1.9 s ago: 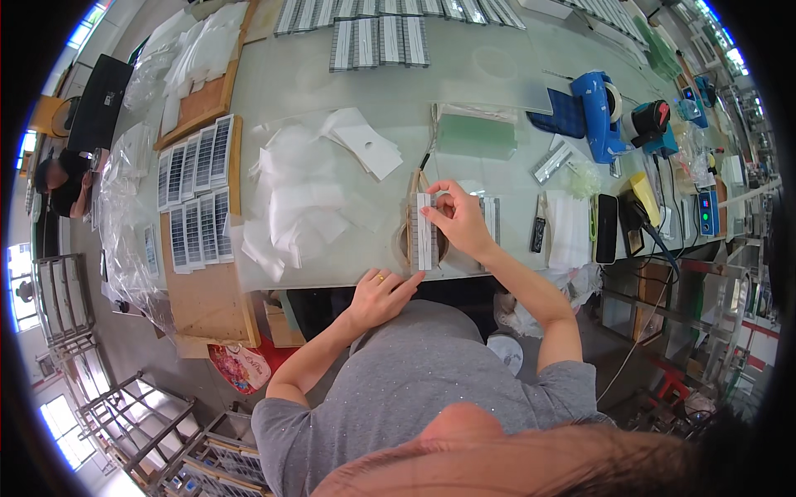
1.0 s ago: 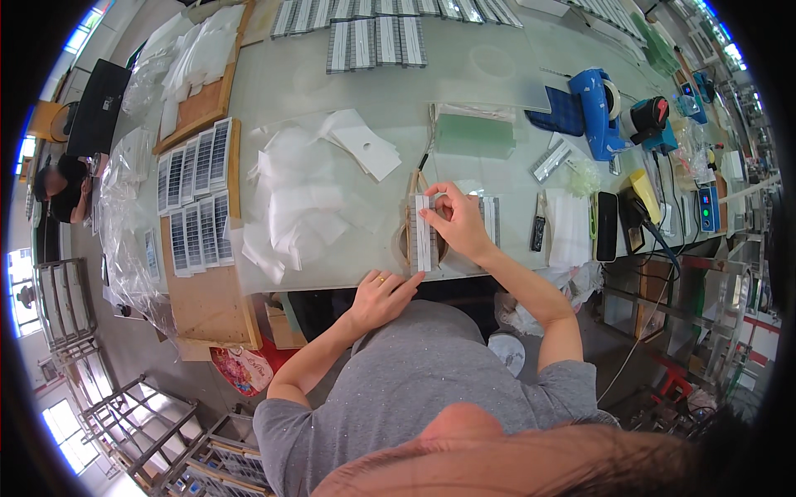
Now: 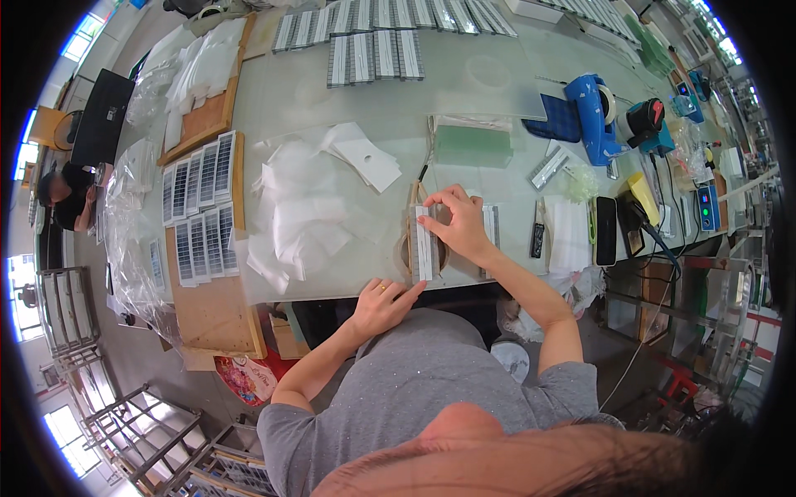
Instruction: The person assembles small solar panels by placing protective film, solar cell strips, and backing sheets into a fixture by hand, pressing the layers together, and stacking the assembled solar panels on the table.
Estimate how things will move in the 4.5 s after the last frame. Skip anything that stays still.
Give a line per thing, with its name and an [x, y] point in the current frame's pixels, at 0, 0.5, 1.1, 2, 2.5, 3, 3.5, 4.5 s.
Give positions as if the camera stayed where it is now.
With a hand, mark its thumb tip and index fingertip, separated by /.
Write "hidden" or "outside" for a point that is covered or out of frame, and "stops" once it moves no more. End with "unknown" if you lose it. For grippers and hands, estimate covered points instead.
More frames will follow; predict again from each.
solar cell strip: [423, 244] [423, 243] [425, 274] hidden hidden [422, 245] [419, 249] [417, 251]
white backing sheet with hole: hidden [370, 160] [415, 222] [421, 244] [422, 235] hidden hidden hidden
left hand: [408, 297]/[424, 284] [385, 182]/[373, 165] [408, 273]/[412, 267] [410, 290]/[411, 287] [411, 279]/[416, 266] [399, 254]/[393, 231] [410, 239]/[395, 218] [406, 245]/[395, 224]
right hand: [421, 221]/[429, 207] [421, 220]/[433, 195] [428, 215]/[427, 217] [434, 239]/[444, 240] [426, 279]/[433, 265] [442, 235]/[459, 226] [459, 181]/[470, 171] [460, 211]/[460, 189]

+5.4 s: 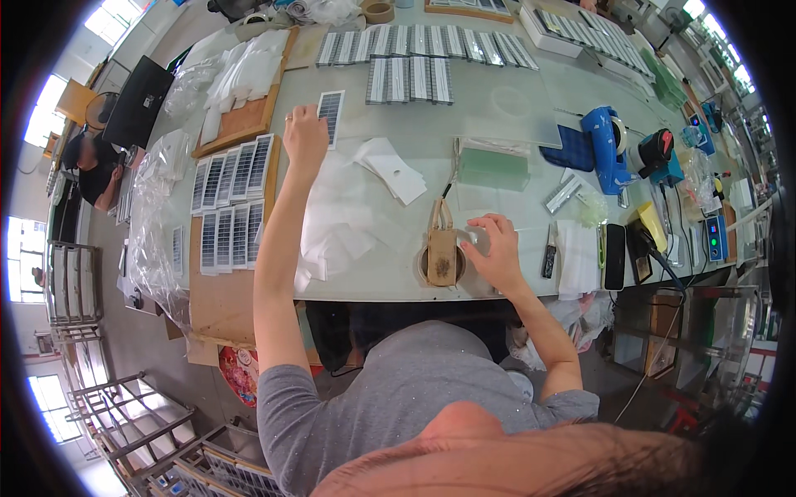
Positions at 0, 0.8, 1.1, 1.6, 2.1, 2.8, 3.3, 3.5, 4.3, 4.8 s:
translucent protective film: hidden [427, 246] [444, 267] [443, 261] [443, 256] [442, 258] hidden hidden hidden hidden
solar cell strip: hidden hidden hidden hidden hidden [503, 260] [446, 257] stops
left hand: [326, 122]/[321, 111] [421, 242]/[417, 233] [434, 299]/[426, 262] [434, 302]/[434, 298] [434, 305]/[436, 296] [433, 313]/[441, 299] [432, 313]/[441, 298] [432, 313]/[441, 298] [429, 313]/[441, 298] [425, 311]/[441, 299]
right hand: [464, 244]/[472, 224] [433, 256]/[437, 238] [449, 247]/[454, 246] [448, 243]/[457, 241] [456, 239]/[465, 222] [503, 257]/[512, 224] [452, 239]/[456, 221] [447, 240]/[452, 225] stops

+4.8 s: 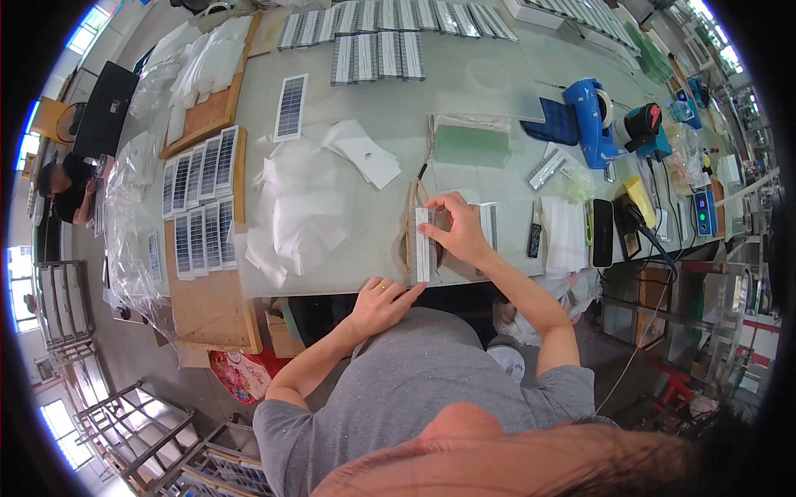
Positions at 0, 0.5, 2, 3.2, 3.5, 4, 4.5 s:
solar cell strip: [422, 245] [421, 245] hidden [435, 233] [428, 243] [420, 229] [424, 239]
left hand: [408, 298]/[423, 285] [404, 297]/[424, 284] [410, 291]/[414, 288] [407, 238]/[418, 221] [412, 233]/[427, 228] [401, 223]/[416, 212] [406, 228]/[423, 220]
right hand: [422, 226]/[431, 208] [422, 228]/[429, 210] [433, 243]/[444, 244] [438, 232]/[447, 221] [434, 222]/[439, 218] [439, 237]/[446, 230] [441, 204]/[441, 209]

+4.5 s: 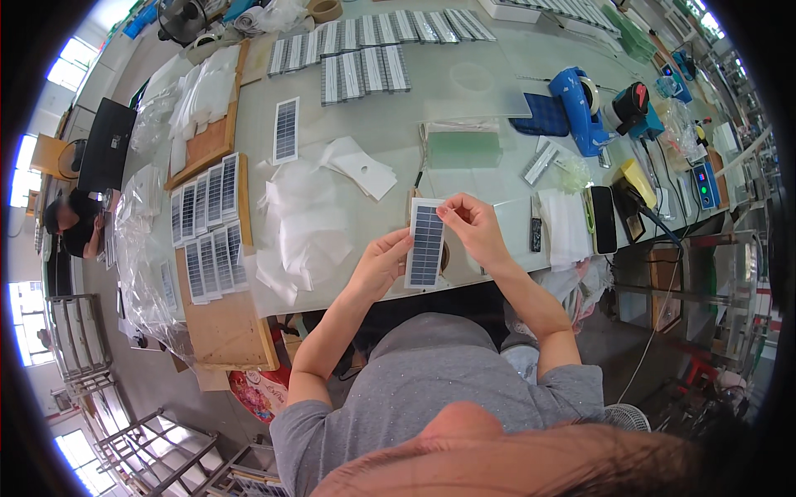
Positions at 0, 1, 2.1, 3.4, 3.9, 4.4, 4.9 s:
solar cell strip: [425, 245] [432, 244] [423, 256] [286, 125] stops
left hand: [408, 235]/[424, 227] [415, 260]/[417, 239] [400, 260]/[392, 243] [278, 138]/[260, 144] [337, 222]/[327, 213] [329, 203]/[317, 197] [340, 214]/[331, 205]
right hand: [439, 209]/[440, 214] [455, 232]/[456, 223] [453, 242]/[463, 225] [388, 377]/[357, 377] [469, 144]/[467, 128] [432, 232]/[433, 204] [392, 232]/[395, 208]

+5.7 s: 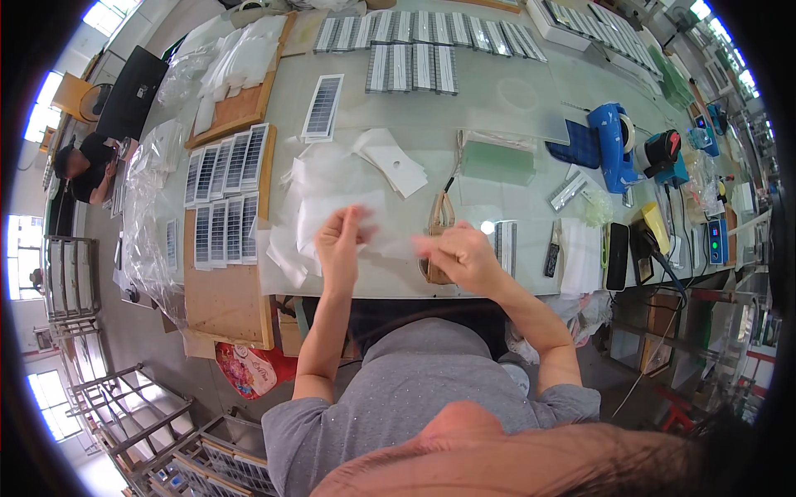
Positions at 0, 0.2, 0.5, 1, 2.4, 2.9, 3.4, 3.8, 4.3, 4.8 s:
translucent protective film: [392, 240] [413, 308] [442, 265] [445, 255] [450, 246] [441, 252] stops
left hand: [352, 208]/[362, 207] [335, 201]/[334, 197] [395, 262]/[406, 251] [432, 300]/[437, 296] [439, 287]/[438, 284] [428, 285]/[427, 281] [430, 279]/[428, 276] [428, 279]/[427, 277] [429, 290]/[432, 286] [427, 298]/[439, 288]
right hand: [428, 253]/[417, 244] [429, 308]/[419, 304] [449, 253]/[449, 252] [449, 230]/[459, 230] [476, 433]/[498, 413] [449, 444]/[459, 433] [417, 459]/[423, 453] [512, 244]/[518, 228] [503, 255]/[512, 220] [511, 247]/[517, 223]

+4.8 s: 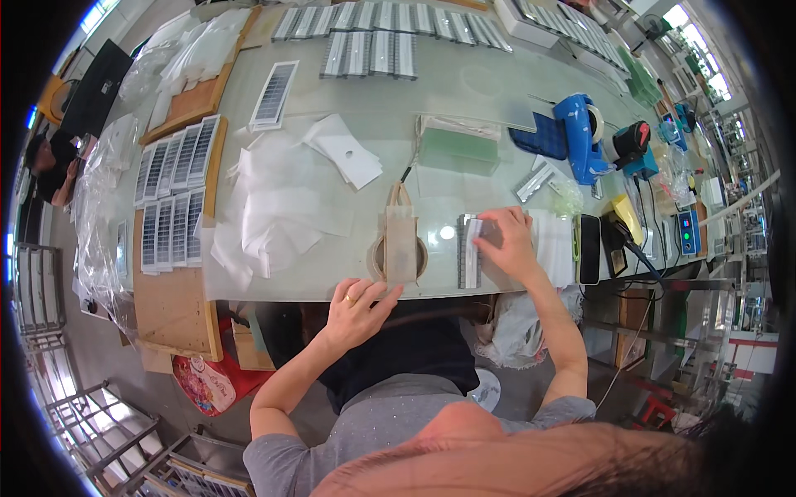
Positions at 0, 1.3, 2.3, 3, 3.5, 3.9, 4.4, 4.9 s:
solar cell strip: [470, 251] [402, 249] [403, 250] [400, 249] [399, 248] [407, 282] hidden hidden
white backing sheet with hole: hidden hidden hidden hidden [346, 150] [400, 223] [402, 250] [399, 243]
left hand: [386, 300]/[399, 288] [385, 309]/[403, 293] [377, 310]/[402, 292] [378, 302]/[400, 294] [364, 185]/[353, 169] [383, 273]/[393, 266] [388, 300]/[390, 295] [387, 295]/[386, 289]
right hand: [476, 243]/[483, 217] [408, 229]/[411, 209] [404, 232]/[410, 211] [401, 233]/[410, 213] [400, 230]/[411, 218] [414, 208]/[410, 218] [412, 245]/[427, 249] [411, 240]/[425, 238]

